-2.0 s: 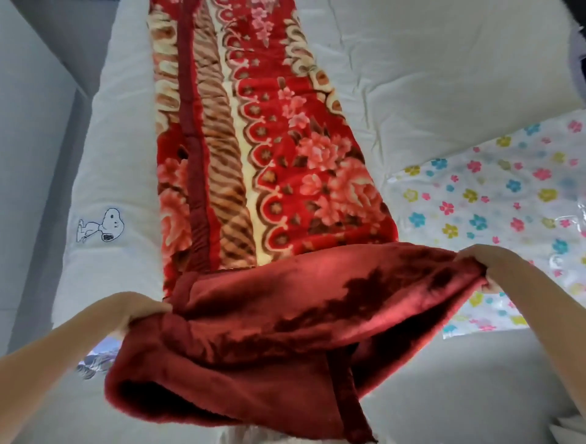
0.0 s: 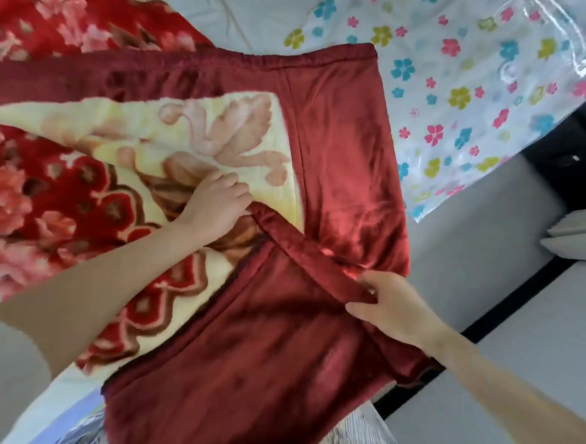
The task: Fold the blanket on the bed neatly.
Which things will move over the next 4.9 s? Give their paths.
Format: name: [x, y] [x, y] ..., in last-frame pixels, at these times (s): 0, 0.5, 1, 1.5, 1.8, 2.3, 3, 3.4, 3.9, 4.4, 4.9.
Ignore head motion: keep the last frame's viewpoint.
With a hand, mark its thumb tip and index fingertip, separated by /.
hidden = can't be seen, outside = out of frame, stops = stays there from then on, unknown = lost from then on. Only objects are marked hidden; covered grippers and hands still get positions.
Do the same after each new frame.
red floral plush blanket: [197, 206] [198, 184] [157, 158] [141, 137] [137, 121] [155, 120] outside [82, 204] [114, 206] [120, 219] [139, 246]
left hand: [242, 216]/[236, 212] [259, 226]/[251, 203] [207, 190]/[198, 167] [199, 158]/[219, 143] [186, 103]/[192, 102] [228, 149]/[228, 122] outside [88, 355]/[84, 343] [149, 389]/[181, 390] [136, 426]/[160, 419] [145, 438]/[157, 435]
right hand: [348, 309]/[351, 303] [358, 244]/[369, 235] [232, 184]/[252, 163] [292, 93]/[288, 79] [289, 87]/[287, 76] [342, 98]/[362, 108] [298, 390]/[213, 365] [336, 341]/[329, 334] [311, 312]/[289, 321] [343, 349]/[304, 349] [305, 361]/[306, 380]

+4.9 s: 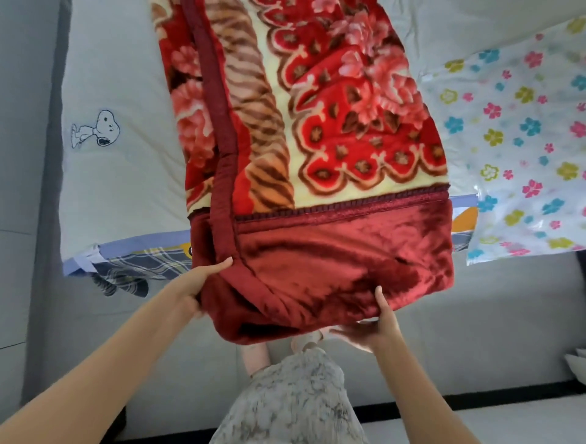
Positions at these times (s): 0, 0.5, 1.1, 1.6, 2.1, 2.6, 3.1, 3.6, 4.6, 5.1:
red floral plush blanket: [307, 133] [288, 57] [262, 27] [268, 62] [267, 73] [260, 65] [263, 53] [262, 41] [252, 39] [260, 60]
left hand: [238, 262]/[242, 267] [210, 195]/[212, 204] [132, 9]/[146, 33] [218, 17]/[203, 2] [231, 15]/[210, 7] outside [182, 85]/[192, 99] [155, 105]/[152, 111] outside outside
right hand: [367, 281]/[345, 308] [415, 166]/[434, 179] outside outside outside/[398, 6] outside/[399, 9] [362, 50]/[349, 70] [370, 64]/[373, 79] outside outside

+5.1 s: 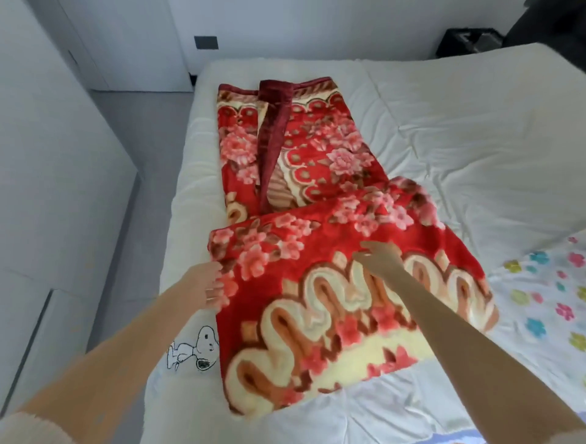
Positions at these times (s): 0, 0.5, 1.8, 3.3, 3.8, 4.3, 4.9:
red floral plush blanket: [325, 243] [335, 232] [335, 232] [280, 122] [274, 113] [289, 165] [298, 188]
left hand: [224, 271]/[225, 277] [113, 245]/[108, 245] [183, 90]/[182, 89] [263, 82]/[260, 90] [271, 94]/[285, 91] [305, 114]/[310, 104] [282, 130]/[291, 120]
right hand: [353, 254]/[361, 246] [257, 269]/[259, 270] [236, 112]/[241, 119] [244, 107]/[252, 110] [293, 79]/[304, 94] [270, 116]/[287, 117] [300, 216]/[329, 206]

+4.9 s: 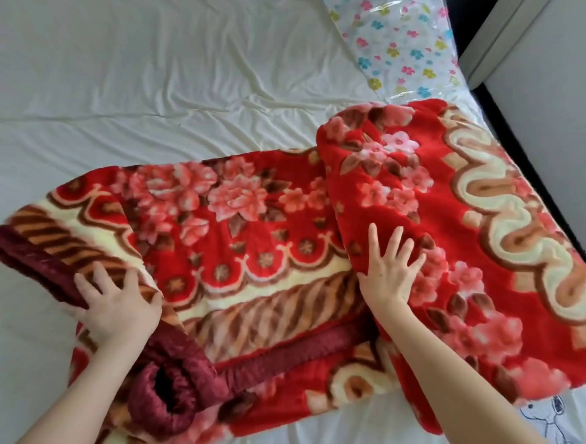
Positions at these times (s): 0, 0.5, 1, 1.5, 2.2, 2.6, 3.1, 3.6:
red floral plush blanket: [325, 270] [298, 280] [333, 275] [339, 272] [331, 280] [246, 308] [229, 298] [368, 259]
left hand: [162, 296]/[131, 277] [144, 275]/[112, 275] [240, 250]/[245, 231] [212, 218]/[198, 194] [162, 251]/[156, 265] [42, 286]/[21, 240] [103, 276]/[89, 252] [393, 223]/[376, 233]
right hand: [359, 272]/[379, 224] [349, 267]/[364, 230] [259, 326]/[272, 306] [296, 315]/[314, 288] [269, 315]/[288, 297] outside/[10, 317] [246, 324]/[288, 297] [388, 351]/[411, 288]

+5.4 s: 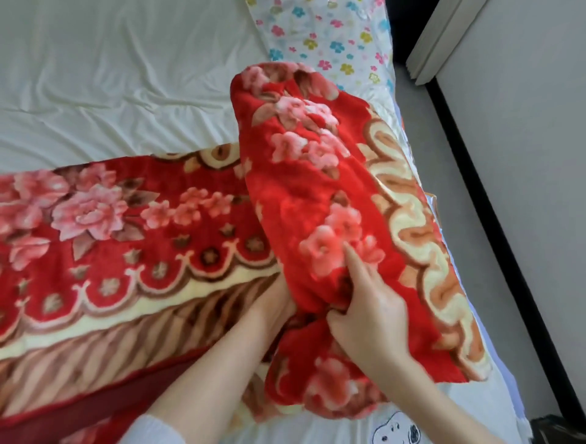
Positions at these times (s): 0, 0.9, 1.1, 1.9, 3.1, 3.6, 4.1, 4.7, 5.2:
red floral plush blanket: [261, 256] [258, 270] [266, 270] [242, 275] [139, 284] [147, 291] [148, 288] outside outside
right hand: [335, 314]/[345, 237] [321, 305]/[331, 281] [423, 246]/[444, 252] [327, 252]/[339, 254] [94, 332]/[151, 284] unknown

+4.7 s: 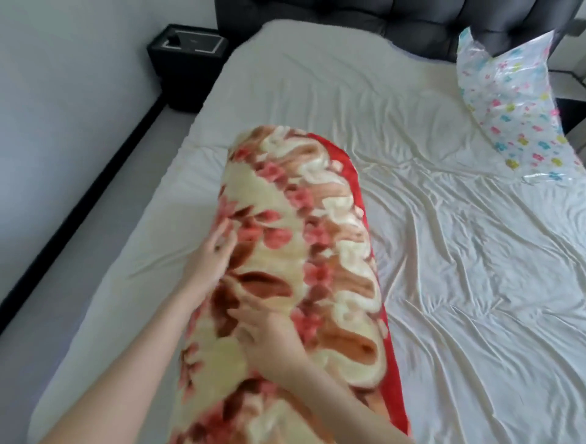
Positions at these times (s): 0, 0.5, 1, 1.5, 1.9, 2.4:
red floral plush blanket: [288, 293] [249, 293] [256, 312] stops
left hand: [238, 228]/[229, 220] [234, 219]/[222, 197] [252, 228]/[247, 212] [256, 179]/[253, 165] [255, 183]/[255, 174] [248, 276]/[244, 252]
right hand: [242, 327]/[231, 306] [283, 255]/[304, 231] [261, 235]/[275, 215] [261, 198]/[272, 182] [267, 187]/[275, 178] [254, 294]/[273, 276]

